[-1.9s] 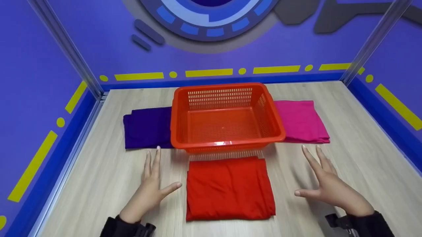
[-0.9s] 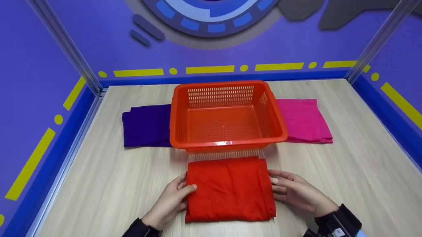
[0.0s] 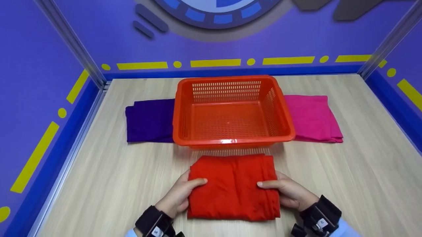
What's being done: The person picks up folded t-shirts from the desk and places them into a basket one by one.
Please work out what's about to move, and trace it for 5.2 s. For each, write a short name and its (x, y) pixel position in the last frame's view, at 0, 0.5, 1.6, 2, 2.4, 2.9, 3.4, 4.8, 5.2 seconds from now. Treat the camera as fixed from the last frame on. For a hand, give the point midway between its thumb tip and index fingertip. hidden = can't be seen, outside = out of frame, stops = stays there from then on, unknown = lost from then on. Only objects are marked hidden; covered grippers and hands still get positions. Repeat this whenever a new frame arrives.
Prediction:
folded red t-shirt: (233, 188) (236, 188) (245, 169) (242, 136) (239, 118) (236, 111) (233, 112) (230, 121) (230, 123)
left hand: (208, 174) (206, 172) (208, 151) (205, 120) (204, 106) (204, 106) (201, 107) (208, 118) (205, 122)
right hand: (257, 181) (262, 181) (279, 164) (273, 132) (269, 113) (263, 105) (259, 109) (254, 118) (256, 123)

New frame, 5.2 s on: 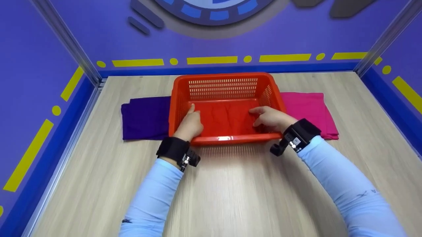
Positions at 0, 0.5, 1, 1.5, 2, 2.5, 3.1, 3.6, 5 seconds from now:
folded purple t-shirt: (148, 118) (148, 118) (148, 118) (148, 118) (148, 118) (148, 118) (149, 118) (146, 131) (168, 188)
left hand: (201, 120) (202, 129) (204, 120) (186, 101) (144, 103) (161, 111) (169, 120) (171, 128) (195, 187)
right hand: (253, 120) (252, 129) (253, 116) (274, 99) (280, 100) stops

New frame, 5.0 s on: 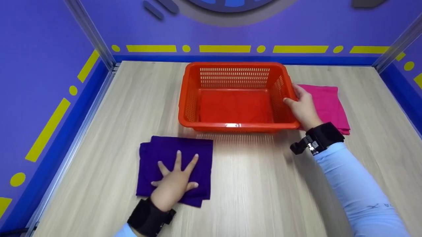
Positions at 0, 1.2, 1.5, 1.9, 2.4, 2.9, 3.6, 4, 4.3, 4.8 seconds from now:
folded purple t-shirt: (175, 169) (229, 167) (235, 165) (237, 164) (237, 164) (237, 165) (236, 166) (237, 167) (238, 167) (241, 168)
left hand: (201, 171) (256, 170) (262, 168) (264, 168) (252, 165) (219, 153) (210, 150) (220, 151) (219, 151) (222, 154)
right hand: (291, 92) (290, 93) (291, 93) (290, 93) (291, 94) (296, 118) (267, 157) (259, 166) (260, 167) (264, 165)

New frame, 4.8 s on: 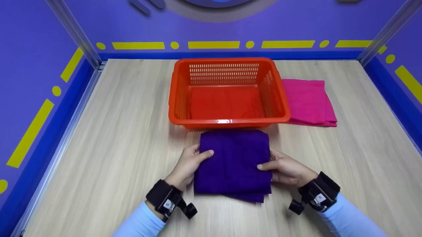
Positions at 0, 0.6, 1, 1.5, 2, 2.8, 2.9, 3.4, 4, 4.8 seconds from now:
folded purple t-shirt: (233, 164) (240, 154) (239, 123) (234, 96) (226, 89) (227, 99) (227, 100) stops
left hand: (214, 150) (215, 142) (214, 116) (209, 94) (204, 89) (201, 98) (201, 97) (203, 101) (202, 104) (200, 93)
right hand: (256, 160) (266, 147) (266, 117) (262, 91) (253, 83) (253, 90) (250, 92) (248, 103) stops

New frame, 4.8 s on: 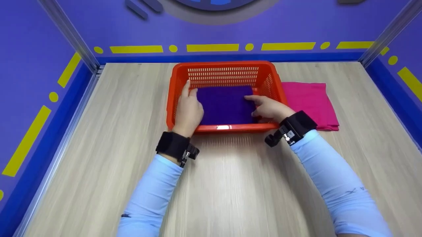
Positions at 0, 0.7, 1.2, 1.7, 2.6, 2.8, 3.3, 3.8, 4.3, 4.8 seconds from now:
folded pink t-shirt: (309, 104) (309, 104) (309, 104) (310, 107) (309, 116) (311, 121) (316, 141) (314, 158) (297, 169) (271, 170)
left hand: (198, 97) (179, 98) (175, 101) stops
right hand: (250, 108) (259, 98) (294, 86) (286, 105) (289, 114) (291, 118) (296, 138) (292, 156) (276, 168) (251, 170)

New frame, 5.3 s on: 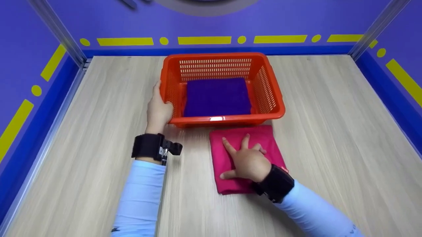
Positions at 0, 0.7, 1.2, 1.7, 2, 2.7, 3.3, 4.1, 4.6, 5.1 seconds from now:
folded pink t-shirt: (247, 159) (230, 157) (225, 157) (225, 158) (226, 158) (226, 158) (228, 158) (232, 161) (235, 164) (234, 137)
left hand: (166, 93) (166, 94) (167, 94) (168, 93) (171, 107) (190, 147) (199, 154) (207, 155) (205, 158) (196, 131)
right hand: (225, 160) (208, 156) (203, 156) (207, 156) (222, 153) (263, 147) (251, 156) (246, 158) (250, 155) (259, 137)

